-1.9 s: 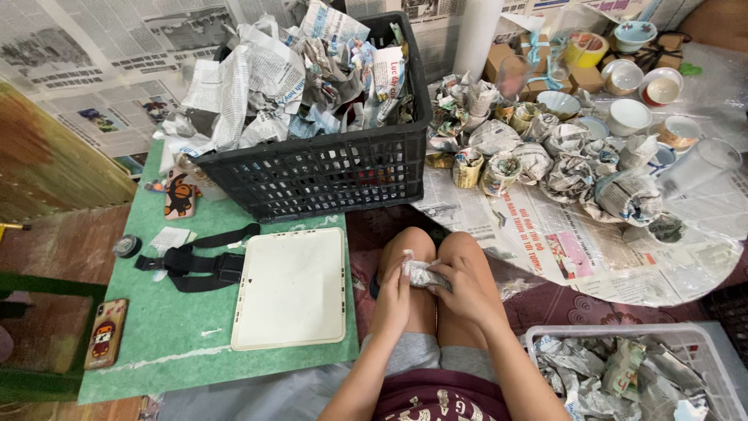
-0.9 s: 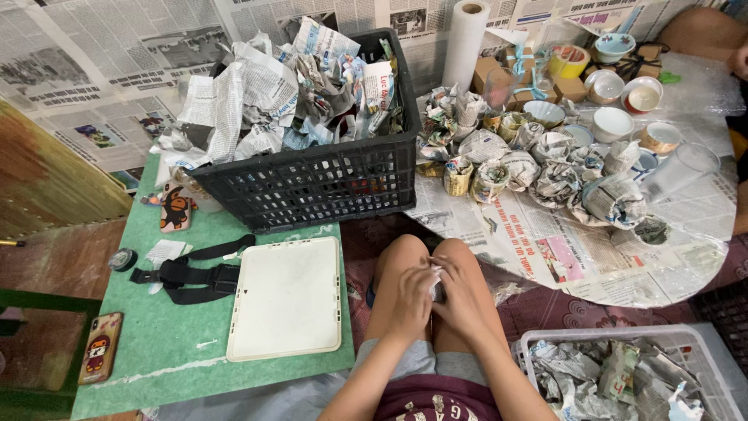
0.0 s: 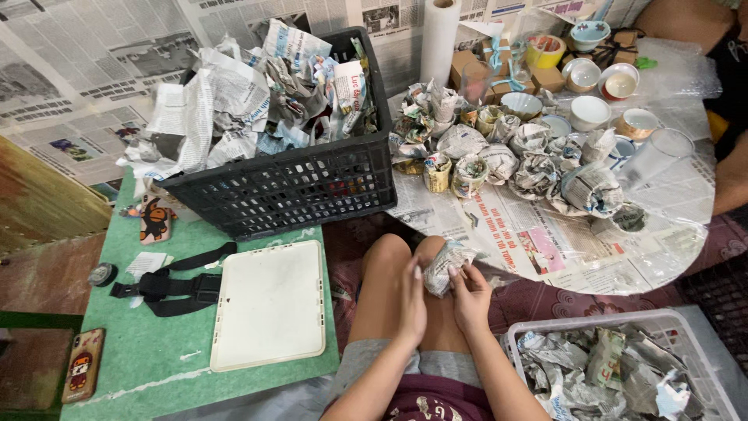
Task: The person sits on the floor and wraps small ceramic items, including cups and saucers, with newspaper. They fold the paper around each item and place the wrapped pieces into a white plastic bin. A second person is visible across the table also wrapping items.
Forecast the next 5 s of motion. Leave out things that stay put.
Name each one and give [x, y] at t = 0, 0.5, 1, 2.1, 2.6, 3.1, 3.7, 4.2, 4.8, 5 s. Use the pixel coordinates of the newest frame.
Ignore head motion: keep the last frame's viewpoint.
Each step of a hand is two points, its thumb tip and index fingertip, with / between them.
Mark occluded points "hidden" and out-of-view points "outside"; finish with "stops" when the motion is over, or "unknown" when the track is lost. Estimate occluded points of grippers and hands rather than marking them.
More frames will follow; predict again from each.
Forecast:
small newspaper-wrapped bundle: [445, 267] [447, 263] [470, 265] [459, 251] [474, 226] [496, 156] [496, 138] [499, 137] [495, 128] [495, 128]
left hand: [416, 272]/[418, 255] [433, 270]/[431, 256] [459, 289]/[418, 256] [436, 243]/[442, 237] [466, 206]/[463, 184] [487, 140]/[488, 132] [484, 128]/[485, 118] [493, 132]/[491, 123] [494, 158]/[500, 147] [492, 160]/[497, 154]
right hand: [453, 271]/[454, 262] [453, 276]/[451, 268] [485, 259]/[477, 252] [483, 233]/[467, 226] [491, 210]/[483, 213] [517, 144]/[503, 163] [495, 141]/[508, 125] [503, 131]/[506, 124] [552, 137]/[553, 128] [556, 145]/[546, 142]

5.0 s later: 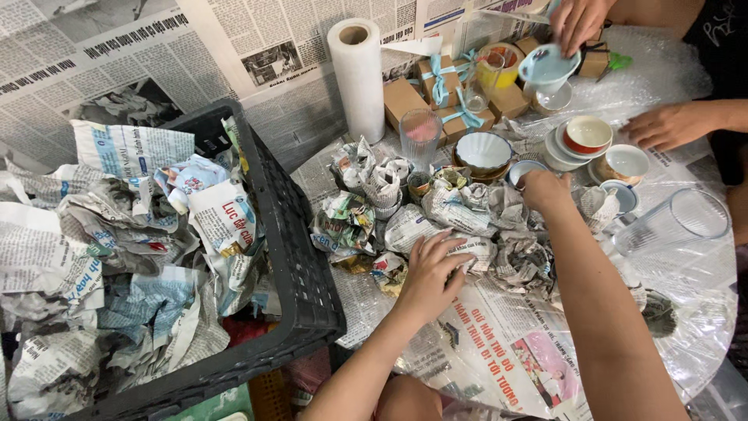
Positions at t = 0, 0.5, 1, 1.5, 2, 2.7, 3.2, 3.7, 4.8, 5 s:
blue and white patterned ceramic cup: [526, 174] [534, 165] [484, 321] [460, 349] [456, 339] stops
left hand: [462, 273]/[468, 260] [458, 285]/[461, 262] [422, 366]/[426, 350] outside/[446, 418] outside outside outside outside outside outside
right hand: [531, 194]/[518, 188] [539, 174]/[547, 165] [490, 378]/[493, 365] [458, 407]/[457, 388] outside outside outside outside outside outside

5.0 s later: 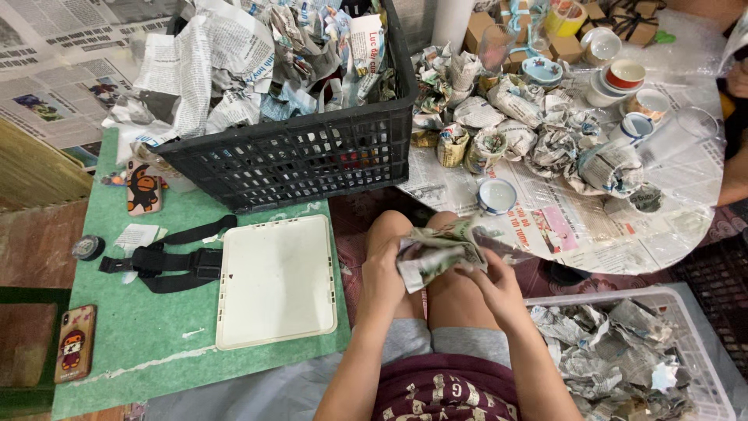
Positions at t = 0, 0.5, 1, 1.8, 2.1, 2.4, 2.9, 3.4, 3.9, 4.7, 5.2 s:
blue and white patterned ceramic cup: [497, 196] [497, 196] [497, 196] [497, 201] [502, 195] [511, 207] [440, 224] [427, 251] [431, 255] hidden hidden
newspaper sheet with green print: [439, 253] [434, 259] [451, 268] [433, 245] [436, 245] [436, 241] [425, 249] [429, 261] [441, 253] [434, 252] [424, 253]
left hand: [415, 250]/[404, 236] [402, 250]/[392, 234] [401, 254]/[354, 246] [458, 271]/[450, 227] [477, 282]/[459, 229] [478, 278]/[462, 226] [432, 260]/[421, 237] [379, 247]/[371, 250] [419, 252]/[413, 248] [429, 261]/[425, 251] [387, 254]/[392, 235]
right hand: [464, 268]/[460, 251] [485, 259]/[471, 250] [507, 251]/[494, 252] [500, 220]/[513, 205] [496, 214]/[508, 210] [505, 238]/[510, 231] [444, 254]/[449, 246] [437, 280]/[438, 258] [436, 270]/[444, 253] [457, 255]/[452, 242] [440, 275]/[435, 256]

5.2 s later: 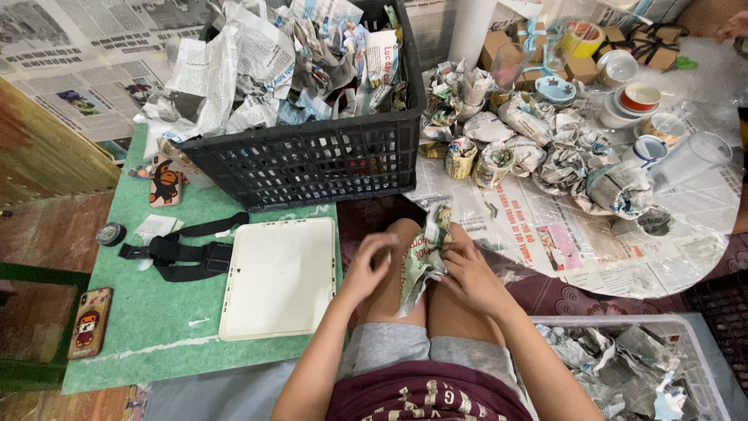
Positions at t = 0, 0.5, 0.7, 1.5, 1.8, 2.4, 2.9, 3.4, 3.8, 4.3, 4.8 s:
left hand: [391, 255]/[396, 238] [425, 269]/[423, 255] [433, 254]/[424, 241] [453, 246]/[439, 217] [428, 252]/[441, 243] [425, 266]/[427, 255] [429, 259]/[429, 250] [431, 266]/[431, 255] [433, 262]/[433, 247] [443, 244]/[442, 232] [436, 248]/[446, 238]
right hand: [440, 280]/[437, 261] [442, 268]/[443, 255] [443, 273]/[446, 253] [444, 288]/[441, 277] [443, 287]/[441, 276] [441, 278]/[436, 260] [439, 268]/[437, 253] [440, 271]/[436, 262] [444, 277]/[438, 267] [443, 286]/[436, 277] [438, 292]/[436, 278]

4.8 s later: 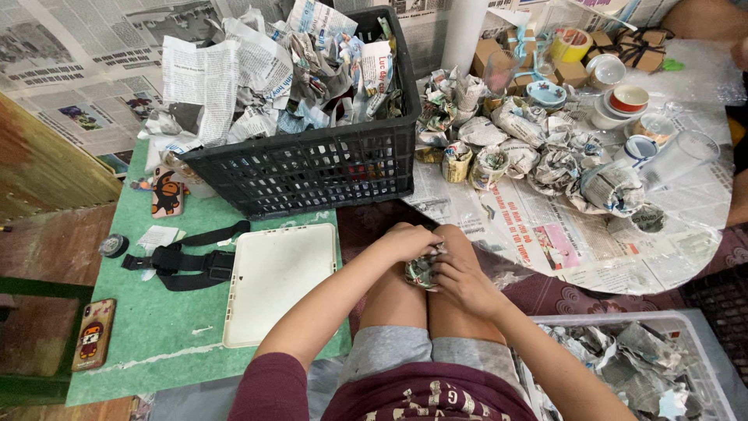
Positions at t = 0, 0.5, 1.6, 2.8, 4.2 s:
newspaper sheet with green print: [423, 268] [425, 260] [425, 266] [418, 266] [408, 256]
left hand: [434, 252]/[444, 242] [426, 244]/[444, 232] [416, 248]/[435, 240] [409, 247]/[422, 239] [389, 240]/[393, 226]
right hand: [437, 295]/[434, 281] [424, 284]/[423, 274] [426, 278]/[427, 270] [427, 285]/[422, 270] [416, 307]/[435, 249]

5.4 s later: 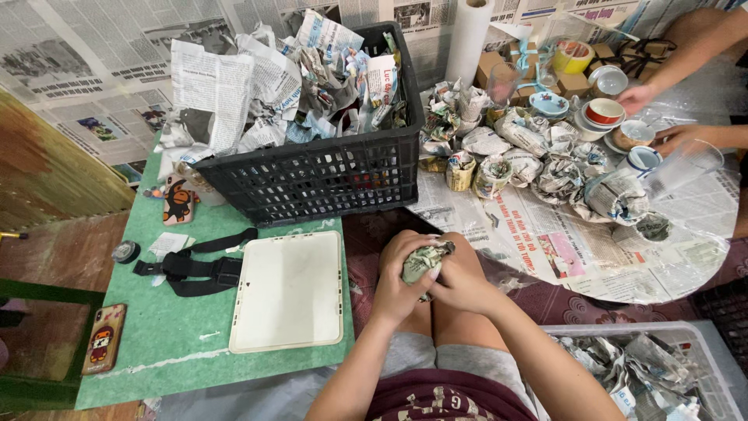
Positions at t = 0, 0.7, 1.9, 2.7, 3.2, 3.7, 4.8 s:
newspaper sheet with green print: [424, 262] [445, 253] [512, 224] [511, 213] [510, 218] [481, 238] [449, 254]
left hand: [436, 272]/[432, 246] [443, 244]/[451, 235] [498, 220]/[502, 204] [499, 233]/[498, 218] [480, 233]/[511, 215] [477, 215]/[474, 215] [446, 239]/[434, 246]
right hand: [425, 282]/[418, 272] [445, 261]/[441, 259] [525, 236]/[525, 206] [516, 222]/[526, 210] [509, 240]/[508, 228] [499, 245]/[497, 239] [459, 236]/[459, 244]

